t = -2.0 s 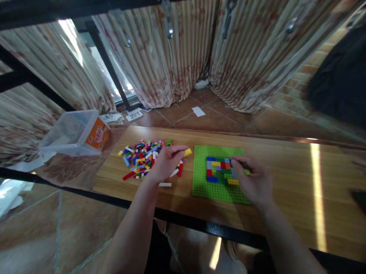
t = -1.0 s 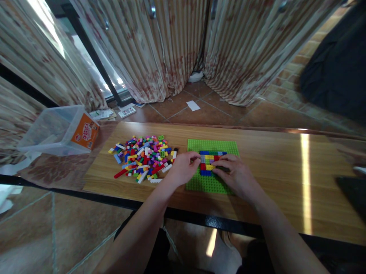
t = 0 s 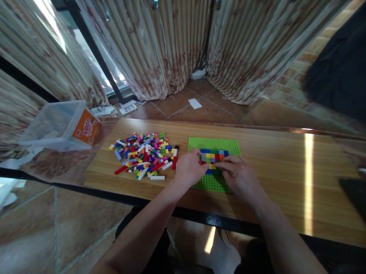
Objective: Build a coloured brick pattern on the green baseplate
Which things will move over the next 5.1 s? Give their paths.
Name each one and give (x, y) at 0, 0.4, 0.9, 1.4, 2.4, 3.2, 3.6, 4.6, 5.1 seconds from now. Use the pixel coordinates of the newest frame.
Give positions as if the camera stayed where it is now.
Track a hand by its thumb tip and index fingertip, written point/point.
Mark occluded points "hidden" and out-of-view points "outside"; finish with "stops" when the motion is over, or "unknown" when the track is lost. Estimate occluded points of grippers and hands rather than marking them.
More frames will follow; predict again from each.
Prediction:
left hand: (208, 165)/(202, 157) (209, 165)/(201, 156) (208, 164)/(201, 157) (195, 152)/(196, 150) (167, 138)/(167, 136) (144, 132)/(144, 130) (145, 137)/(147, 136) (154, 154)/(158, 152) (152, 149)/(157, 150)
right hand: (223, 167)/(213, 166) (223, 175)/(214, 168) (226, 171)/(214, 165) (234, 158)/(226, 155) (193, 175)/(195, 160) (163, 168)/(160, 161) (166, 161)/(167, 158) (170, 165)/(173, 159) (157, 175)/(155, 172)

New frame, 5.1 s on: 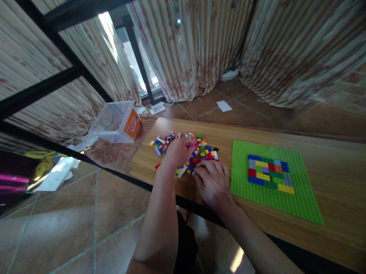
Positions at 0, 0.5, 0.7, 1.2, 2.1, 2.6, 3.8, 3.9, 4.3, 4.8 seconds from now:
tiny light green brick: hidden hidden hidden hidden hidden (231, 145) (298, 166) (290, 166) (271, 168) (267, 169)
left hand: (192, 148)/(196, 149) (182, 135)/(185, 134) (181, 135)/(184, 134) (184, 138)/(187, 138) (181, 135)/(183, 135) (234, 148)/(230, 147) (206, 149)/(210, 150) (210, 148)/(213, 148) (247, 161)/(252, 164) (255, 169)/(256, 173)
right hand: (196, 174)/(193, 171) (189, 169)/(185, 160) (181, 168)/(177, 162) (198, 160)/(195, 154) (182, 159)/(178, 159) (230, 145)/(227, 145) (290, 166)/(288, 165) (285, 168)/(282, 167) (272, 172)/(266, 171) (269, 171)/(264, 172)

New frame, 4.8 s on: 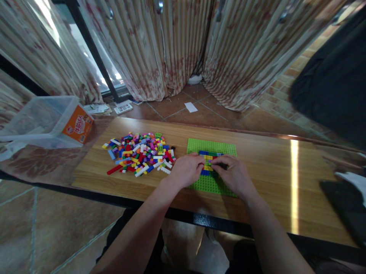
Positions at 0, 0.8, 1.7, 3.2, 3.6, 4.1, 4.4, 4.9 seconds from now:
tiny white brick: hidden hidden hidden hidden hidden (172, 153) (176, 154) (203, 158)
left hand: (202, 164)/(204, 168) (203, 165)/(208, 167) (205, 168)/(208, 169) (140, 138)/(145, 135) (150, 155)/(156, 155) (171, 155)/(175, 155) (180, 159)/(181, 151) (192, 160)/(194, 155)
right hand: (212, 165)/(210, 165) (216, 163)/(213, 163) (214, 163)/(211, 163) (171, 168)/(170, 169) (173, 166)/(170, 168) (175, 160)/(172, 156) (179, 159)/(172, 155) (203, 161)/(203, 160)

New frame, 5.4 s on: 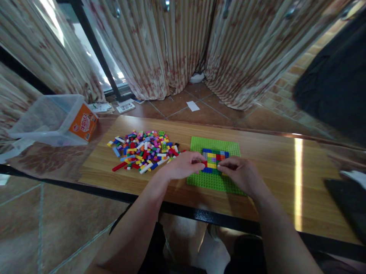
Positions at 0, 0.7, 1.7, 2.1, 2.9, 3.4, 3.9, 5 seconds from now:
tiny white brick: (219, 166) (217, 166) (218, 166) (218, 167) hidden hidden (228, 164) hidden
right hand: (218, 166)/(218, 167) (217, 166)/(217, 168) (220, 167)/(215, 166) (220, 168)/(214, 169) (221, 167)/(213, 171) (222, 168)/(213, 172) (231, 165)/(226, 163) (218, 163)/(216, 168)

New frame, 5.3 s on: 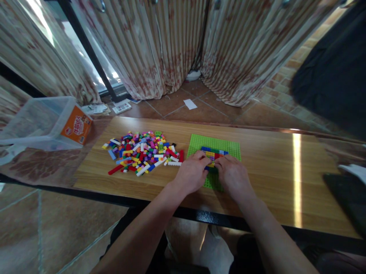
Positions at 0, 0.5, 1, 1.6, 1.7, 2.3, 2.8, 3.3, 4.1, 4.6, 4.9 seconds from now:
tiny white brick: hidden hidden hidden hidden hidden hidden hidden hidden (172, 150) (175, 155) (182, 153)
left hand: (206, 170)/(211, 167) (205, 171)/(211, 167) (204, 172)/(212, 167) (205, 171)/(213, 166) (205, 171)/(213, 166) (205, 171)/(213, 166) (206, 171)/(212, 167) (194, 156)/(201, 151) (167, 152)/(175, 148) (167, 156)/(176, 151) (179, 151)/(186, 147)
right hand: (218, 162)/(215, 168) (219, 164)/(215, 166) (218, 162)/(215, 167) (227, 163)/(223, 161) (228, 163)/(226, 162) (218, 161)/(221, 162) (217, 161)/(219, 161) (227, 155)/(225, 158) (176, 157)/(174, 157) (178, 157)/(174, 156) (184, 153)/(182, 150)

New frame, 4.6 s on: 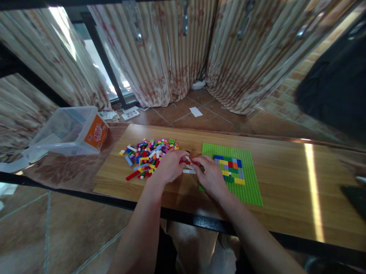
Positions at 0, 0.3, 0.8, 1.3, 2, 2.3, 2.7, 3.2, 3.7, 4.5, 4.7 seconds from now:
tiny white brick: (190, 162) (200, 160) (211, 159) (238, 166) (231, 172) (232, 171) (233, 170) (235, 169) (233, 174) stops
small pinkish-red brick: hidden (197, 156) (206, 158) (206, 160) (208, 162) stops
left hand: (183, 162)/(191, 159) (197, 159)/(202, 155) (211, 162)/(211, 160) (208, 164)/(210, 161) (210, 165)/(213, 164) stops
right hand: (193, 164)/(190, 163) (201, 160)/(198, 158) (210, 159)/(208, 163) (238, 167)/(236, 168) (233, 175)/(228, 177) (233, 175)/(228, 178) (234, 175)/(227, 179) (236, 170)/(235, 169) (233, 173)/(235, 176) stops

